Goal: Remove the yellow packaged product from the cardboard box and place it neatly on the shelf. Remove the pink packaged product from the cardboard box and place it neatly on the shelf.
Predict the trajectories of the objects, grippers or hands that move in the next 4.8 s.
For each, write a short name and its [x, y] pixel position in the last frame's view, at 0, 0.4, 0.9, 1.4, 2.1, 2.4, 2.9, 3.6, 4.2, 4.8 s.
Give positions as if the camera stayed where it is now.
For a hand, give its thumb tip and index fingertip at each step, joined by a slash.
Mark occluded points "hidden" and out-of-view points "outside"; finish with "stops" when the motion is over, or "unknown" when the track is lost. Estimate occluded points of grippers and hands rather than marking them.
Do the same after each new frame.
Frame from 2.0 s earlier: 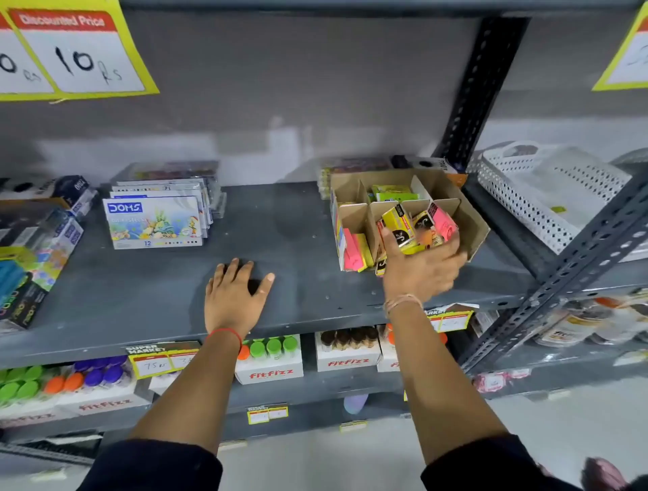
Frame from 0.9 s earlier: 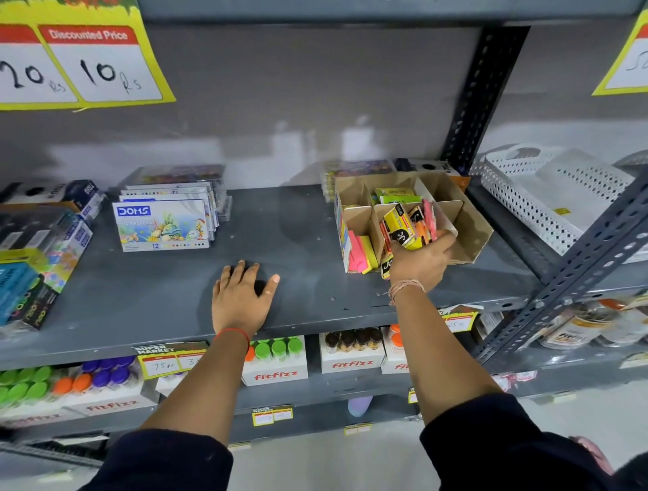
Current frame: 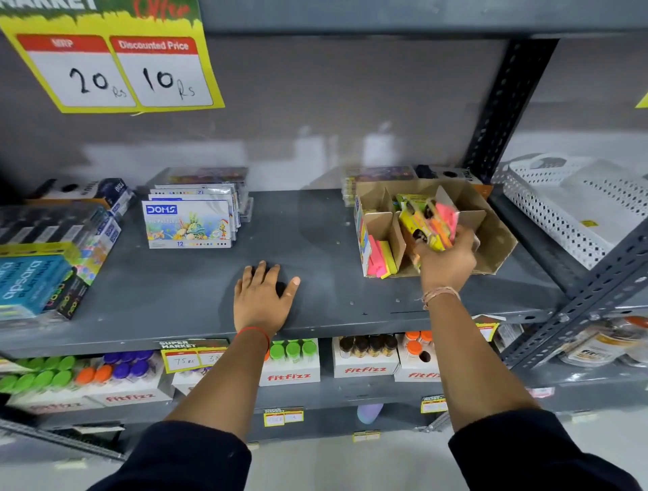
orange sticky note pack with yellow label: hidden [333, 210] [302, 232] [304, 233] [258, 224] [252, 250] [258, 252] stops
yellow sticky note pack: [417, 227] [334, 177] hidden hidden [306, 237] [306, 237] [305, 241] [280, 258] [267, 296] [270, 297]
pink sticky note pack with yellow label: hidden hidden hidden hidden hidden hidden hidden hidden [322, 240] [311, 226]
pink sticky note pack: [446, 218] [366, 160] hidden hidden hidden hidden hidden hidden hidden hidden
left hand: [293, 277]/[276, 263] [265, 276]/[255, 256] [267, 277]/[257, 256] [266, 277]/[257, 256] [248, 282]/[241, 259] [248, 281]/[232, 257] [248, 281]/[237, 259] [242, 281]/[237, 260] [238, 281]/[241, 259] [239, 279]/[243, 257]
right hand: [423, 242]/[448, 232] [343, 192]/[369, 175] [313, 219]/[329, 215] [325, 223]/[311, 214] [276, 244]/[275, 222] [270, 271]/[268, 249] [322, 262]/[311, 227] [293, 268]/[286, 251] [273, 305]/[268, 269] [316, 252]/[312, 220]

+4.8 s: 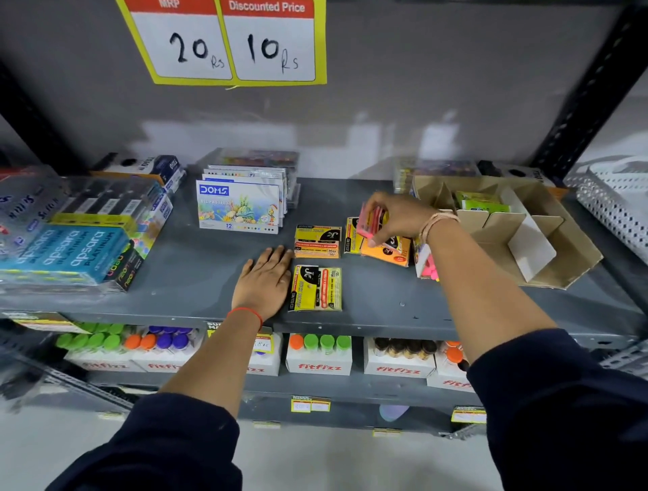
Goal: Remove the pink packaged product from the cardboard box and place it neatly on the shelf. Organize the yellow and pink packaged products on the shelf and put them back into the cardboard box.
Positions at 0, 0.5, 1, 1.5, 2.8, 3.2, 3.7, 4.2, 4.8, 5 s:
pink sticky note pack with yellow label: [371, 220] [369, 290] [367, 293] [367, 293] [367, 293] [367, 293] [367, 293] [367, 293] [377, 315] [383, 314]
orange sticky note pack: [389, 249] [389, 249] [382, 247] [313, 230] [318, 243] stops
yellow sticky note pack: [354, 236] [354, 236] [354, 236] [354, 236] [310, 288] [317, 285] stops
pink sticky note pack: hidden hidden hidden hidden [374, 235] [367, 238] [366, 219] [364, 283] [365, 289] [369, 285]
left hand: [285, 267]/[290, 245] [284, 267]/[289, 245] [285, 268]/[290, 245] [285, 267]/[285, 242] [282, 267]/[280, 245] [284, 262]/[280, 249] [279, 265]/[279, 255] [274, 277]/[279, 254] [280, 274]/[281, 252] [283, 277]/[283, 254]
right hand: [368, 247]/[365, 213] [360, 316]/[349, 277] [383, 267]/[376, 222] [317, 247]/[309, 220] [315, 313]/[310, 274] [344, 235]/[351, 209] [355, 234]/[375, 210] [343, 295]/[374, 264] [370, 316]/[358, 253] [372, 310]/[369, 247]

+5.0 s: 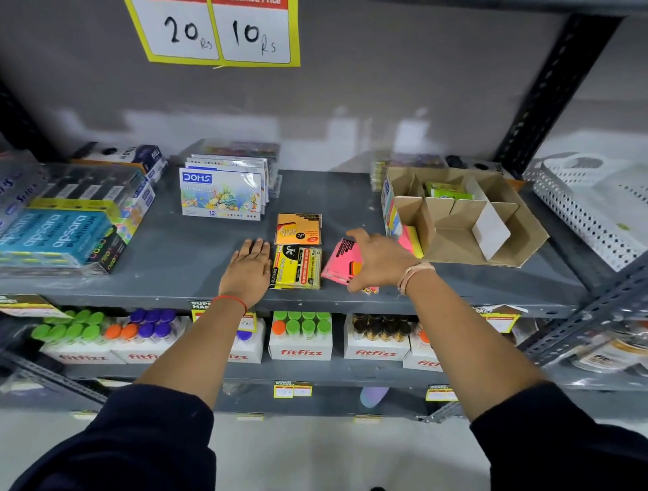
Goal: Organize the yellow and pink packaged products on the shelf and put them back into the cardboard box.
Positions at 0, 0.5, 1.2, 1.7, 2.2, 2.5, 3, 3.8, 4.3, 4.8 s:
orange sticky note pack: [299, 229] [299, 229] [299, 229] [299, 229] [299, 229] [299, 229] [299, 229] [299, 229] [294, 229] [311, 236]
yellow sticky note pack: [297, 267] [297, 267] [297, 267] [300, 267] [302, 271] [341, 243] [448, 227] [453, 233] stops
pink sticky note pack: [345, 263] [449, 194] [442, 242] [451, 246] stops
left hand: [265, 259]/[265, 239] [267, 262]/[272, 241] [266, 261]/[272, 240] [270, 259]/[272, 241] [270, 259]/[271, 241] [293, 264]/[289, 245] [338, 270]/[332, 246] [310, 266]/[303, 247] [295, 273]/[287, 255] [293, 272]/[287, 251]
right hand: [348, 287]/[345, 231] [431, 208]/[471, 181] [449, 232]/[448, 239] [306, 293]/[303, 235] [305, 293]/[302, 247] [340, 272]/[348, 224] [440, 236]/[469, 223] [341, 220]/[355, 167] [299, 254]/[294, 199] [318, 256]/[316, 207]

